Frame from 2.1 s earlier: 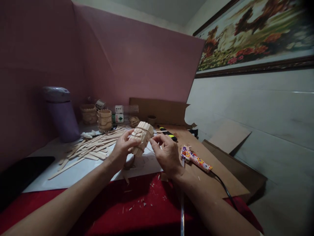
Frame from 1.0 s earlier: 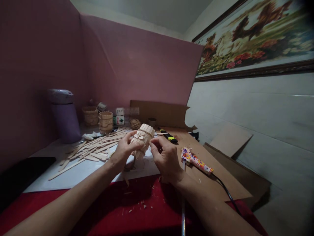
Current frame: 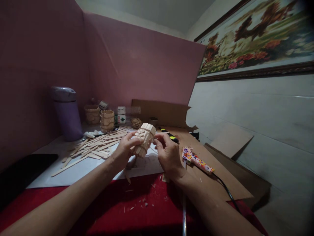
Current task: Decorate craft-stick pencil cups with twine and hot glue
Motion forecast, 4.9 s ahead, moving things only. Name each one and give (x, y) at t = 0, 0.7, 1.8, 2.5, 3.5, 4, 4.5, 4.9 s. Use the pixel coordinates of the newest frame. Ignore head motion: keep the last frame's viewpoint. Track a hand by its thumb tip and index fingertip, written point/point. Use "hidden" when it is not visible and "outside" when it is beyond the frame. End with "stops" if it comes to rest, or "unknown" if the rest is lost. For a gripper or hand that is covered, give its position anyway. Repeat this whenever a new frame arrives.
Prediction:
craft-stick cup with twine bands: (144, 139) (146, 140) (146, 134) (145, 130) (147, 143) (147, 143) (145, 141) (144, 140)
left hand: (145, 139)/(145, 133) (147, 142)/(146, 133) (152, 144)/(134, 119) (150, 144)/(134, 117) (148, 138)/(153, 138) (151, 143)/(151, 136) (146, 140)/(148, 135) (144, 138)/(145, 135)

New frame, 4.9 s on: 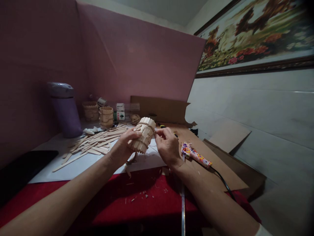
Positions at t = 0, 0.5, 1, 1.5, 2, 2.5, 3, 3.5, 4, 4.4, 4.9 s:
craft-stick cup with twine bands: (143, 135) (143, 135) (143, 135) (143, 137) (144, 137) (139, 134) (143, 138) (145, 138) stops
length of jute twine: (155, 134) (157, 137) (158, 145) (158, 140) (159, 139) (159, 134) (157, 141) hidden hidden hidden hidden
left hand: (143, 133)/(144, 130) (144, 134)/(144, 129) (145, 136)/(144, 130) (146, 140)/(142, 130) (148, 142)/(144, 131) (146, 135)/(140, 128) (148, 136)/(147, 133) (147, 133)/(148, 135) (148, 135)/(148, 135) (149, 140)/(150, 133) (147, 140)/(148, 133)
right hand: (157, 134)/(155, 135) (157, 130)/(156, 134) (155, 130)/(155, 134) (162, 126)/(161, 132) (166, 125)/(164, 128) (163, 124)/(162, 126) (153, 134)/(154, 132) (152, 138)/(147, 141) (153, 139)/(144, 140) (153, 140)/(143, 141) (154, 137)/(146, 136)

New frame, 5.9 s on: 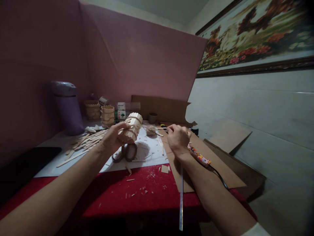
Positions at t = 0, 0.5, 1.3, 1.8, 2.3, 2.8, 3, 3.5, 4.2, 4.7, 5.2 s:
craft-stick cup with twine bands: (131, 128) (139, 131) (138, 131) (139, 131) (143, 133) (143, 134) (143, 134) (141, 134) (144, 136) (144, 135) (146, 133)
length of jute twine: (163, 136) (151, 135) (154, 133) (154, 133) (154, 134) (155, 135) (155, 135) (154, 133) (153, 134) (154, 136) (158, 133)
left hand: (130, 127)/(135, 125) (138, 130)/(140, 127) (137, 130)/(140, 126) (138, 131)/(140, 127) (143, 135)/(145, 127) (143, 135)/(145, 128) (143, 135)/(145, 128) (143, 136)/(143, 127) (145, 139)/(143, 128) (146, 140)/(144, 128) (148, 136)/(144, 128)
right hand: (168, 128)/(167, 130) (148, 135)/(152, 134) (155, 128)/(153, 132) (154, 130)/(155, 135) (153, 130)/(156, 137) (153, 129)/(156, 137) (153, 128)/(156, 137) (156, 125)/(154, 132) (151, 130)/(152, 135) (148, 135)/(150, 138) (151, 132)/(153, 136)

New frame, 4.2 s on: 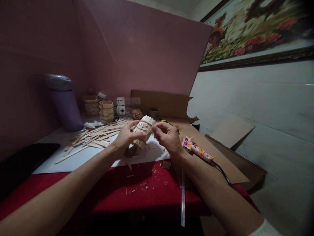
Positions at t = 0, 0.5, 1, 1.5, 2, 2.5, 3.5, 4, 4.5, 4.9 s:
craft-stick cup with twine bands: (144, 131) (144, 131) (146, 129) (147, 125) (151, 123) stops
length of jute twine: (154, 129) (155, 131) (159, 129) (163, 126) (160, 127) (151, 130) (148, 131) (148, 133) (148, 134) (147, 137)
left hand: (145, 135)/(143, 123) (146, 135)/(144, 124) (148, 131)/(143, 124) (150, 128)/(142, 120) (152, 129)/(153, 128) (147, 130)/(148, 134) (144, 131)/(148, 131) (145, 131)/(147, 135) (144, 131)/(148, 131) (146, 132)/(144, 139)
right hand: (151, 125)/(153, 130) (148, 131)/(150, 134) (150, 127)/(153, 132) (159, 119)/(160, 125) (155, 119)/(157, 127) (150, 124)/(153, 131) (148, 125)/(149, 136) (150, 134)/(147, 138) (150, 134)/(149, 139) (148, 137)/(147, 142)

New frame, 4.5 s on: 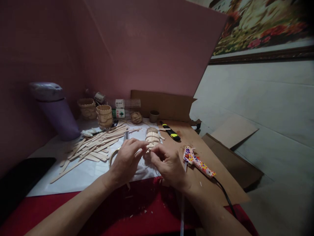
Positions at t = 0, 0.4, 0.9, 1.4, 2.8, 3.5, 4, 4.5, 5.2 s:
length of jute twine: (149, 153) (148, 156) (146, 154) (145, 155) (147, 154) (145, 155) (145, 154) (145, 154) (171, 137)
left hand: (144, 150)/(149, 149) (146, 151)/(144, 158) (146, 153)/(142, 160) (147, 150)/(137, 164) (148, 148)/(142, 157) (146, 147)/(140, 160) (145, 150)/(143, 158) (144, 149)/(141, 158) (164, 149)/(148, 131)
right hand: (151, 153)/(149, 158) (149, 157)/(147, 162) (149, 157)/(145, 163) (147, 162)/(142, 165) (150, 157)/(146, 160) (148, 159)/(144, 162) (149, 157)/(144, 159) (149, 158)/(145, 160) (172, 132)/(170, 135)

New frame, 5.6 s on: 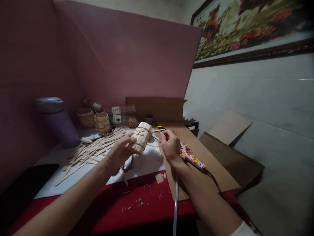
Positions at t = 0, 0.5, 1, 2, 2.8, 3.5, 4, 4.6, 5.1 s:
craft-stick cup with twine bands: (141, 138) (133, 141) (139, 137) (136, 139) (134, 142) (135, 140) (132, 141) (137, 141) (132, 144)
length of jute twine: (160, 136) (149, 140) (169, 161) (169, 161) (169, 161) (169, 161) (169, 161) (169, 161) hidden
left hand: (139, 140)/(142, 135) (126, 138)/(133, 135) (133, 139)/(136, 134) (127, 136)/(133, 134) (126, 137)/(129, 134) (124, 134)/(130, 133) (122, 137)/(126, 131) (129, 139)/(132, 136) (124, 136)/(135, 133)
right hand: (161, 132)/(159, 135) (147, 142)/(146, 140) (143, 153)/(146, 133) (138, 152)/(145, 136) (135, 153)/(144, 137) (138, 153)/(143, 135) (135, 157)/(144, 135) (137, 153)/(145, 138) (148, 150)/(148, 138)

